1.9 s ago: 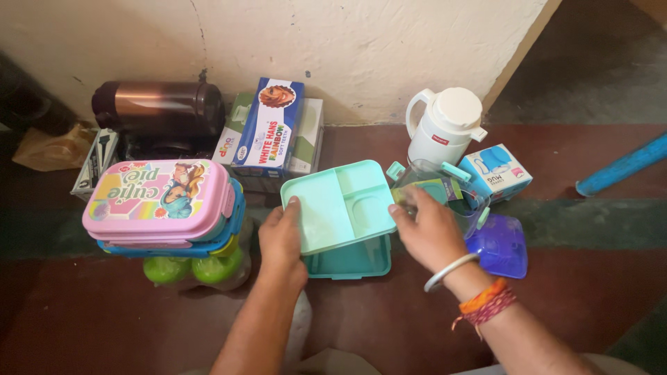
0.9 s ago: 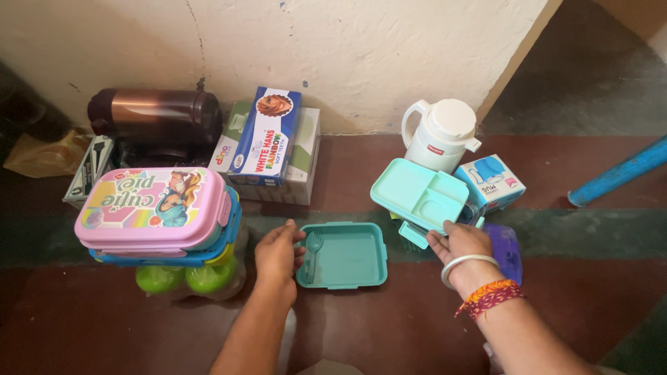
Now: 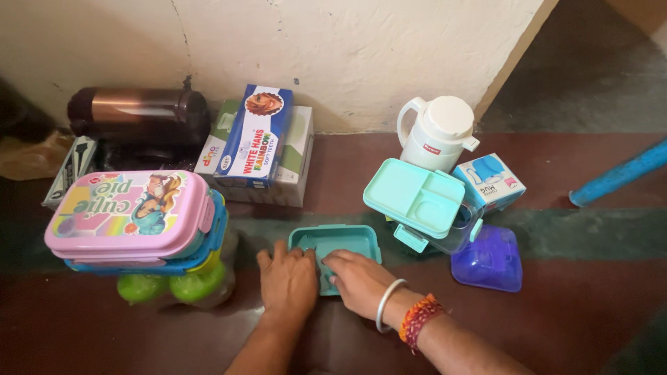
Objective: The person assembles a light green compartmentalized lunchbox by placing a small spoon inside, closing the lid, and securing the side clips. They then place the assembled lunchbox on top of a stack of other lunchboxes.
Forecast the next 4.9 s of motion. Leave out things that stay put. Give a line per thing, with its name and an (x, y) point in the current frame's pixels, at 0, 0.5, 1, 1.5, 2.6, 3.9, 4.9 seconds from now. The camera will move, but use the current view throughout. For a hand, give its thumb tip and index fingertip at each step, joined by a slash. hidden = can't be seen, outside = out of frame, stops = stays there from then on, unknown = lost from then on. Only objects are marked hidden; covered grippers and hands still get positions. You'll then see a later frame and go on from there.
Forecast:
teal lunchbox base: (335, 250) (337, 252) (340, 265) stops
small teal spork: (311, 253) (315, 249) (313, 230) (323, 212) (353, 210) (337, 221) (342, 219)
left hand: (314, 268)/(308, 259) (301, 259)/(304, 255) (322, 235)/(320, 230) (322, 213)/(329, 204) (345, 226)/(358, 241) (324, 217)/(327, 216) (308, 205)/(328, 228)
right hand: (334, 276)/(326, 264) (340, 282)/(334, 268) (337, 252)/(329, 239) (333, 235)/(331, 217) (357, 206)/(355, 205) (352, 222)/(349, 217) (348, 217)/(348, 216)

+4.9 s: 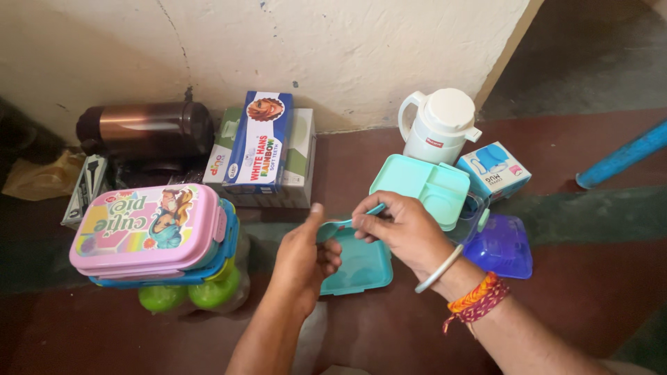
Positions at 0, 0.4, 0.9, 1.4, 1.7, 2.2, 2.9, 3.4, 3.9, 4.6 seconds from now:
small teal spork: (350, 221) (369, 216) (376, 219) (385, 209) (370, 218) (360, 224) (382, 192) (414, 191) (419, 193) (410, 193)
left hand: (316, 208)/(337, 230) (351, 224)/(353, 217) (365, 239)/(367, 225) (371, 242)/(361, 207) (338, 223)/(339, 225) (345, 224)/(350, 225) (313, 212)/(324, 223) (295, 238)/(294, 241) (311, 270)/(297, 260) (291, 233)/(296, 234)
right hand: (356, 218)/(355, 217) (370, 210)/(369, 208) (378, 203)/(376, 205) (383, 200)/(385, 199) (366, 210)/(371, 213) (373, 208)/(370, 214) (406, 197)/(396, 193) (423, 201)/(418, 192) (418, 205)/(421, 193) (378, 255)/(379, 227)

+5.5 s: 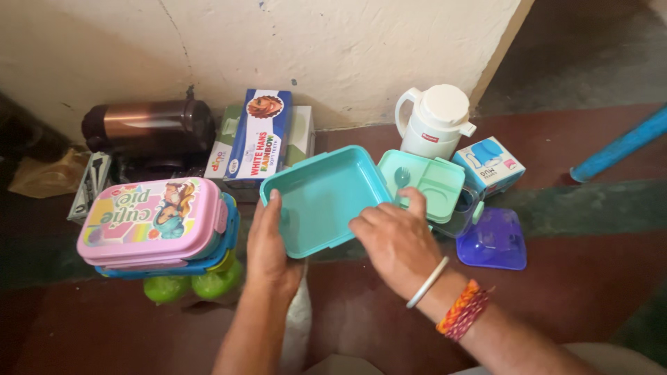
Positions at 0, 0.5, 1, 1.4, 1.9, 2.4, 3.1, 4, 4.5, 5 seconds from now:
teal lunchbox base: (325, 201) (326, 183) (356, 168) (332, 180) (330, 194) (338, 202) (315, 196) (335, 192) (324, 205) (323, 210)
left hand: (273, 193)/(287, 177) (292, 205)/(326, 197) (321, 203)/(326, 183) (275, 190)/(297, 177) (295, 205)/(305, 195) (303, 206)/(308, 198) (309, 206)/(312, 199) (312, 206)/(301, 187) (294, 212)/(295, 187) (291, 200)/(297, 191)
right hand: (362, 234)/(353, 231) (342, 249)/(331, 235) (342, 232)/(338, 232) (342, 247)/(337, 233) (344, 255)/(335, 245) (340, 265)/(334, 265) (339, 264)/(332, 259) (347, 252)/(341, 252) (379, 228)/(370, 221) (381, 234)/(374, 225)

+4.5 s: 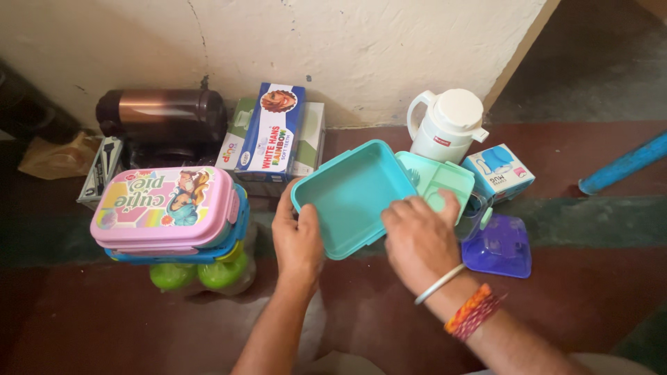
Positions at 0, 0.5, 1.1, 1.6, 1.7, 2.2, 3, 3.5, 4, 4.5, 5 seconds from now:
teal lunchbox base: (354, 199) (349, 204) (367, 203) (355, 204) (354, 202) (347, 206) (362, 210) (339, 210) (355, 208) (338, 216) (332, 211)
left hand: (307, 207)/(309, 182) (304, 195)/(310, 186) (343, 207)/(334, 218) (298, 193)/(312, 231) (289, 188)/(299, 231) (290, 193)/(300, 231) (326, 195)/(332, 226) (288, 196)/(312, 214) (304, 198)/(328, 222) (285, 196)/(310, 206) (278, 207)/(287, 204)
right hand: (392, 228)/(383, 221) (392, 233)/(386, 225) (397, 212)/(391, 198) (337, 262)/(322, 225) (345, 253)/(329, 215) (353, 243)/(345, 202) (377, 225)/(365, 181) (339, 251)/(325, 211) (334, 255)/(320, 218) (354, 224)/(374, 179) (357, 228)/(376, 195)

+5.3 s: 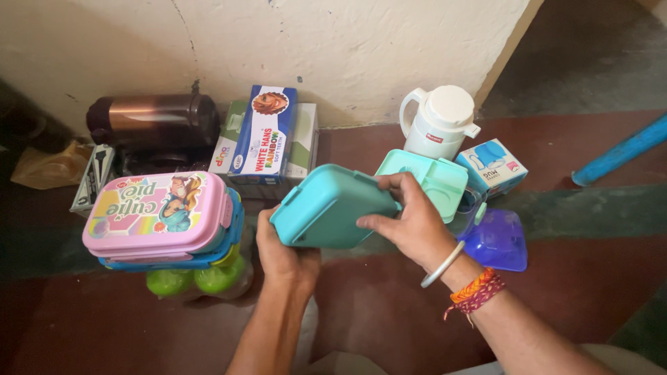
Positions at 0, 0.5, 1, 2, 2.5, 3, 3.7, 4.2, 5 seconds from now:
teal lunchbox base: (333, 207) (343, 208) (335, 208) (355, 203) (358, 222) (367, 246) (328, 204) (319, 191) (350, 202)
left hand: (276, 206)/(289, 199) (291, 189)/(300, 233) (282, 205)/(299, 208) (321, 224)/(314, 190) (302, 200)/(316, 197) (331, 217)/(346, 209) (275, 196)/(282, 175) (260, 201)/(263, 199) (311, 211)/(310, 191)
right hand: (359, 221)/(378, 188) (376, 212)/(372, 183) (354, 227)/(356, 186) (407, 187)/(390, 169) (405, 180)/(410, 193) (395, 187)/(389, 187) (369, 220)/(359, 187) (365, 209)/(362, 172) (394, 178)/(400, 155)

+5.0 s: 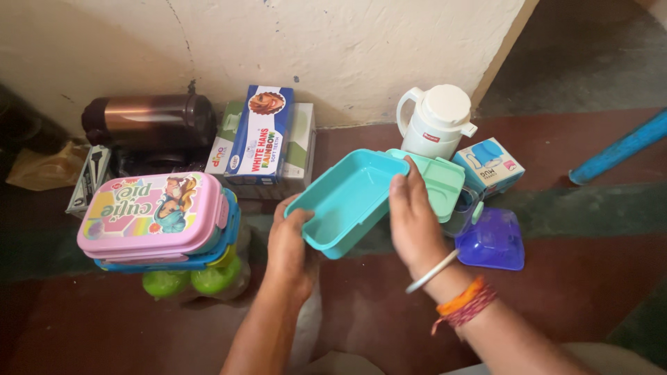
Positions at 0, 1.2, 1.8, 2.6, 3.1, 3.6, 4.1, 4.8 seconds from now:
teal lunchbox base: (347, 202) (332, 187) (356, 186) (329, 217) (335, 221) (353, 246) (337, 235) (337, 224)
left hand: (308, 211)/(307, 191) (293, 204)/(299, 211) (312, 196)/(318, 215) (280, 195)/(309, 191) (285, 198)/(313, 199) (310, 204)/(338, 210) (291, 201)/(319, 209) (298, 188)/(323, 190)
right hand: (391, 177)/(397, 154) (350, 217)/(355, 185) (394, 171)/(378, 179) (320, 266)/(342, 189) (315, 263)/(337, 185) (315, 254)/(337, 178) (319, 315)/(318, 230) (369, 204)/(353, 202)

